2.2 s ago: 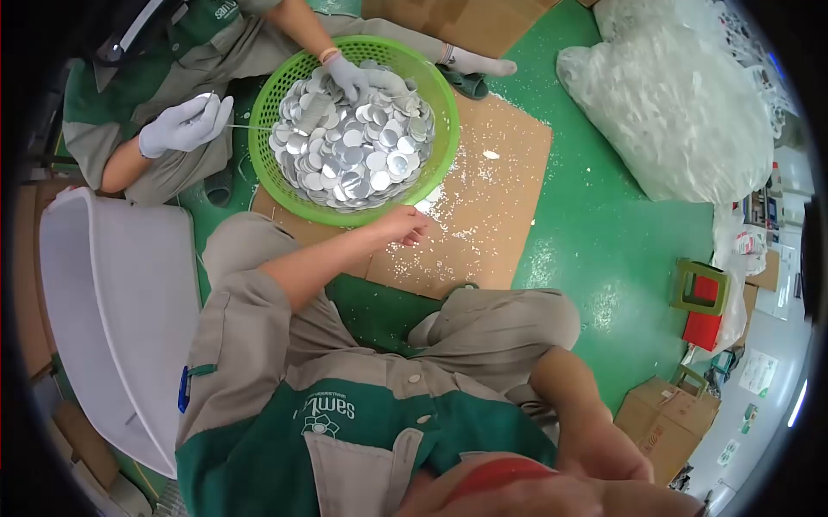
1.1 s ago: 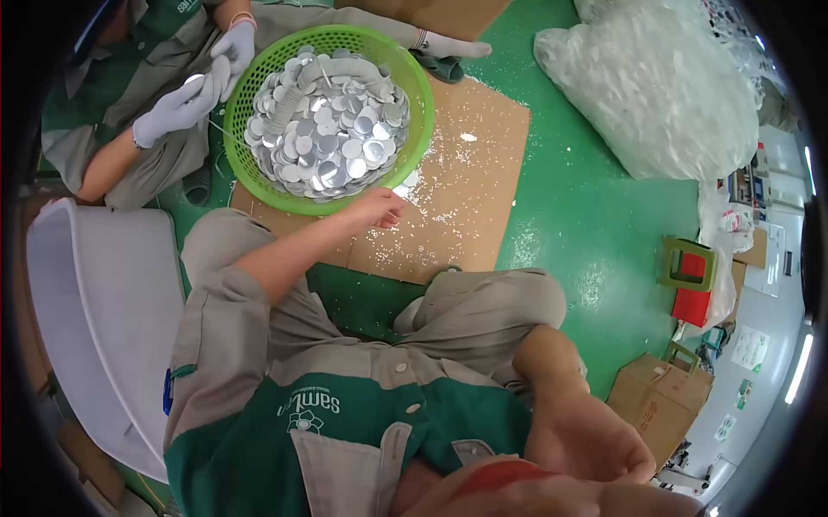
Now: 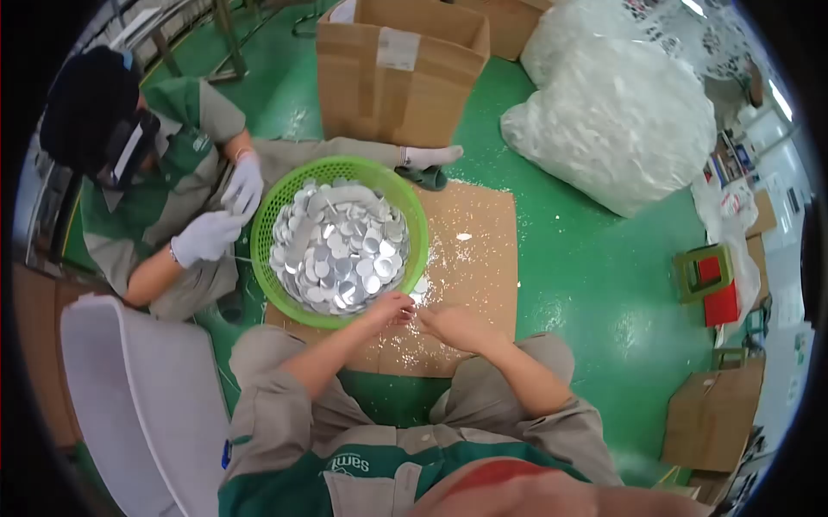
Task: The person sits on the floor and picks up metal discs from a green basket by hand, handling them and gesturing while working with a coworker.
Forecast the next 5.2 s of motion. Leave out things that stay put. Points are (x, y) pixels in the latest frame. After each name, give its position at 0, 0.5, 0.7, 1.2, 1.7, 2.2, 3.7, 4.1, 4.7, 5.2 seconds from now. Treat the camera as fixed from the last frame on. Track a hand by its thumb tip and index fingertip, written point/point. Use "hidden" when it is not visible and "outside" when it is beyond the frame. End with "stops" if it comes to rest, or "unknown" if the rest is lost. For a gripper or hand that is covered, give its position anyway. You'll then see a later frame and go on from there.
left hand: (411, 299)/(412, 302) (460, 276)/(465, 268) (562, 407)/(576, 396) (561, 486)/(565, 475) (531, 461)/(534, 455) (440, 338)/(441, 331) (410, 351)/(415, 347) (412, 353)/(417, 351) stops
right hand: (429, 332)/(420, 316) (402, 315)/(398, 301) (363, 356)/(349, 360) (340, 364)/(328, 363) (365, 376)/(364, 379) (424, 364)/(420, 355) stops

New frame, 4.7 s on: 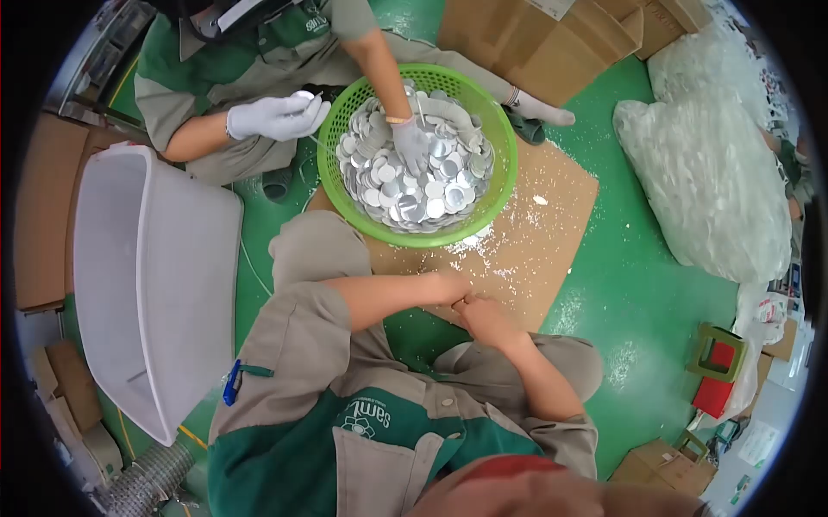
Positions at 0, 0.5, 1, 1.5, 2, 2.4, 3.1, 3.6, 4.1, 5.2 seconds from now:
small bunch of silver metal discs: hidden hidden hidden hidden hidden hidden hidden (537, 201) (520, 212) (443, 215)
left hand: (451, 303)/(454, 301) (450, 298)/(455, 299) (464, 285)/(468, 282) (481, 268)/(485, 260) (499, 258)/(507, 248) (502, 264)/(508, 261) (501, 248)/(504, 246) (496, 185)/(500, 190) (509, 197)/(513, 200) (448, 199)/(450, 203)
right hand: (465, 317)/(460, 305) (465, 316)/(460, 304) (470, 310)/(460, 296) (486, 289)/(484, 280) (447, 204)/(457, 194) (433, 200)/(449, 187) (427, 206)/(436, 194) (543, 206)/(538, 202) (532, 219)/(524, 215) (491, 253)/(488, 232)

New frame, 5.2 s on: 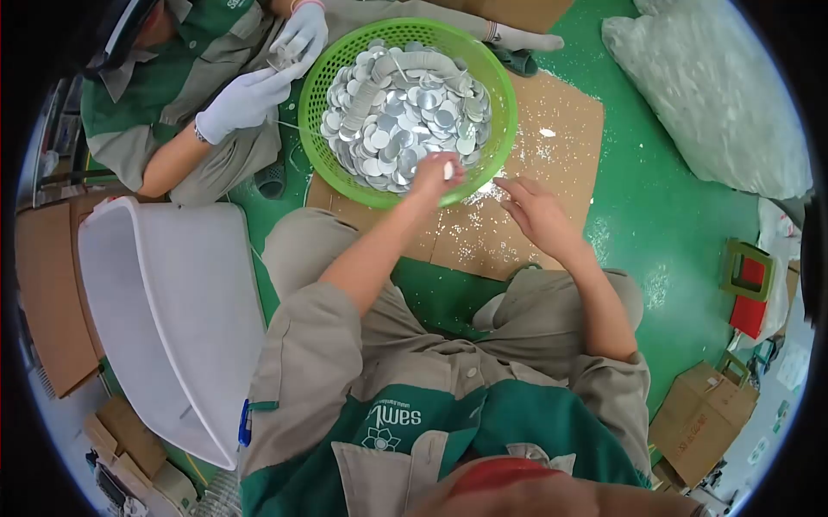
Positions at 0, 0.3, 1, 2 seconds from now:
small bunch of silver metal discs: (449, 171) (449, 159) (448, 129) hidden
left hand: (450, 153)/(453, 156) (412, 160)/(398, 156) (450, 117)/(454, 106) (569, 174)/(573, 164)
right hand: (510, 205)/(502, 182) (518, 228)/(508, 204) (528, 230)/(519, 210) (524, 233)/(520, 210)

